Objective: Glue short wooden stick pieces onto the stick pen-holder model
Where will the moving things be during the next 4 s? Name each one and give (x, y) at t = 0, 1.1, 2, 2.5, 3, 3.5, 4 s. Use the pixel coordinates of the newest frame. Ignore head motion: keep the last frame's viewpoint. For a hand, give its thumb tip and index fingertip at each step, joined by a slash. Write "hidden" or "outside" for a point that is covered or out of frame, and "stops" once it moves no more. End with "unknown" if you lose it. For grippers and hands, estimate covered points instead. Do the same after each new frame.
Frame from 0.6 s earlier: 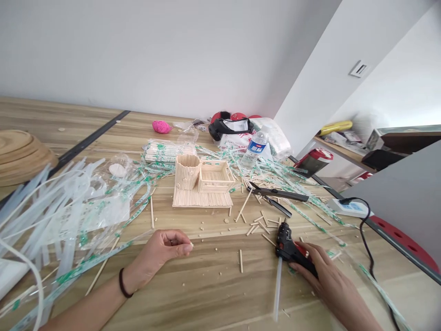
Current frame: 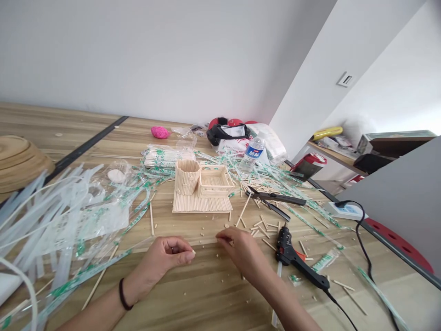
right hand: (222, 237)/(214, 239) (202, 254)/(200, 259) (200, 254)/(198, 259) (201, 254)/(197, 259) (200, 255)/(196, 260) (216, 240)/(212, 243) (274, 251)/(263, 247)

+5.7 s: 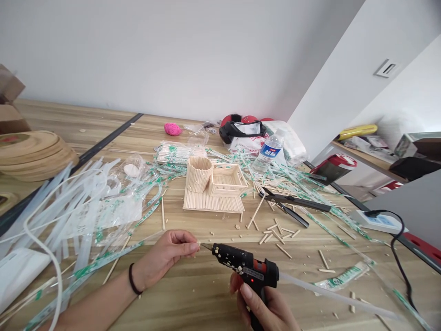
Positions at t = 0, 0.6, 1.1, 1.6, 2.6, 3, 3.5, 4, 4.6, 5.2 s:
black hot glue gun: (251, 268) (250, 267) (250, 267) (250, 267) (250, 268) (250, 268) (250, 269) (291, 273) (285, 268) (293, 275)
left hand: (201, 247)/(197, 249) (201, 248)/(197, 250) (201, 247)/(198, 249) (201, 247)/(198, 249) (201, 247)/(198, 250) (201, 248)/(199, 251) (201, 247)/(198, 249) (201, 247)/(197, 248) (201, 248)/(197, 250) (196, 241)/(195, 239)
right hand: (241, 280)/(230, 290) (240, 280)/(230, 287) (240, 280)/(234, 288) (240, 281)/(236, 289) (241, 281)/(236, 291) (241, 280)/(237, 292) (240, 282)/(236, 294) (286, 283)/(291, 271) (285, 273)/(280, 270) (244, 241)/(238, 243)

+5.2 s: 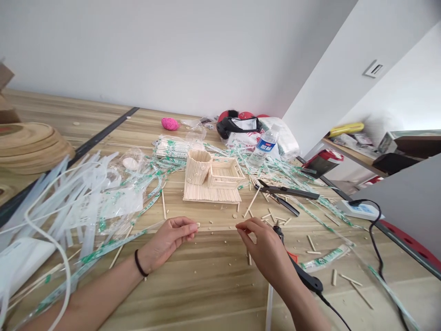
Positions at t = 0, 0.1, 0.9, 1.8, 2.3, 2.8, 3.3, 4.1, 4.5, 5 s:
small cluster of glued wooden bits: (198, 224) (197, 222) (197, 220) (207, 239) (199, 223) (199, 224) (201, 226) (205, 234) stops
left hand: (197, 227)/(197, 226) (197, 225)/(195, 224) (195, 223)/(194, 222) (207, 240)/(205, 244) (200, 227)/(198, 227) (199, 228)/(198, 225) (201, 229)/(198, 228) (205, 236)/(202, 239) (204, 234)/(201, 237) (204, 234)/(202, 235)
right hand: (241, 227)/(236, 230) (243, 227)/(237, 229) (227, 222)/(224, 226) (216, 219)/(210, 220) (234, 217)/(220, 211) (264, 216)/(258, 214) (240, 230)/(234, 230) (228, 242)/(225, 245) (248, 214)/(243, 213) (236, 218)/(232, 220)

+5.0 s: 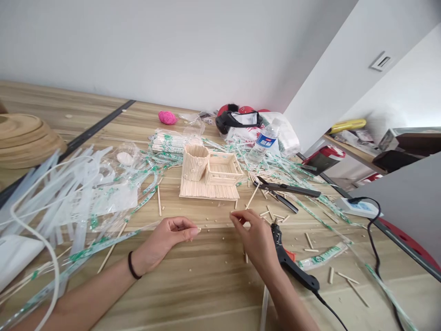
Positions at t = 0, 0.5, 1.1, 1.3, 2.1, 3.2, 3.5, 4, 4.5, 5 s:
black hot glue gun: (283, 253) (283, 253) (283, 253) (283, 253) (283, 253) (283, 253) (283, 253) (279, 252) (277, 251) (275, 243)
tiny wooden stick piece: (231, 213) (203, 229) (203, 228) (203, 228) hidden hidden hidden hidden hidden hidden
right hand: (233, 216)/(229, 217) (206, 229)/(202, 228) (204, 230)/(201, 228) (204, 229)/(201, 228) (205, 230)/(200, 224) (207, 239)/(195, 228) (220, 232)/(211, 215) (291, 266)/(284, 248) (290, 262)/(279, 243) (278, 240)/(268, 229)

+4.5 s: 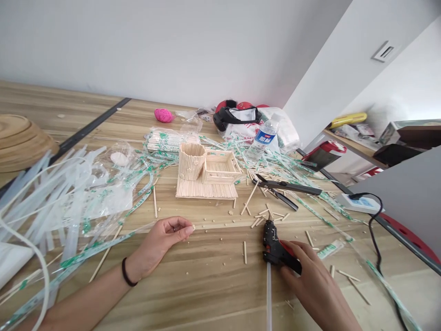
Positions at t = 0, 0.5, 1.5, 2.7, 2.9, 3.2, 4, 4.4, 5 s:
black hot glue gun: (277, 251) (274, 244) (243, 253) (241, 251) (239, 251) (241, 250) (238, 251) (278, 247) (271, 241)
small cluster of glued wooden bits: (194, 226) (195, 228) (197, 235) stops
left hand: (194, 229)/(192, 229) (196, 230)/(193, 232) (199, 236)/(195, 237) (197, 234)/(195, 236) (197, 234)/(194, 237) (197, 234)/(195, 236) (197, 234)/(194, 236) (196, 234)/(194, 236) (199, 237)/(195, 240)
right hand: (290, 262)/(279, 243) (277, 241)/(267, 229) (238, 259)/(230, 277) (235, 258)/(235, 280) (234, 257)/(236, 280) (235, 257)/(236, 281) (235, 258)/(236, 281) (271, 250)/(275, 244) (256, 244)/(243, 237)

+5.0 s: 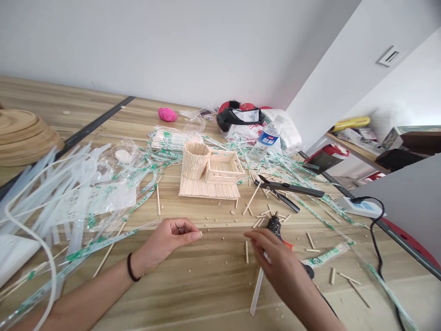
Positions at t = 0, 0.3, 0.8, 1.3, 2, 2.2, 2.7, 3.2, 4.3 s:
small cluster of glued wooden bits: (201, 233) (202, 236) (204, 239) (203, 240) (204, 242) (204, 242) (204, 237) (203, 240) (200, 269)
tiny wooden stick piece: (223, 238) (222, 238) (207, 240) (206, 240) hidden hidden hidden hidden hidden
left hand: (203, 235)/(199, 238) (203, 237)/(199, 240) (205, 239)/(199, 243) (204, 241)/(199, 244) (204, 242)/(201, 246) (204, 243)/(200, 247) (204, 239)/(201, 244) (205, 238)/(201, 243) (198, 227)/(201, 225)
right hand: (259, 244)/(246, 237) (231, 237)/(224, 241) (213, 241)/(206, 243) (210, 241)/(204, 240) (209, 242)/(203, 244) (209, 243)/(203, 244) (209, 247)/(202, 233) (210, 245)/(200, 240) (257, 247)/(249, 244)

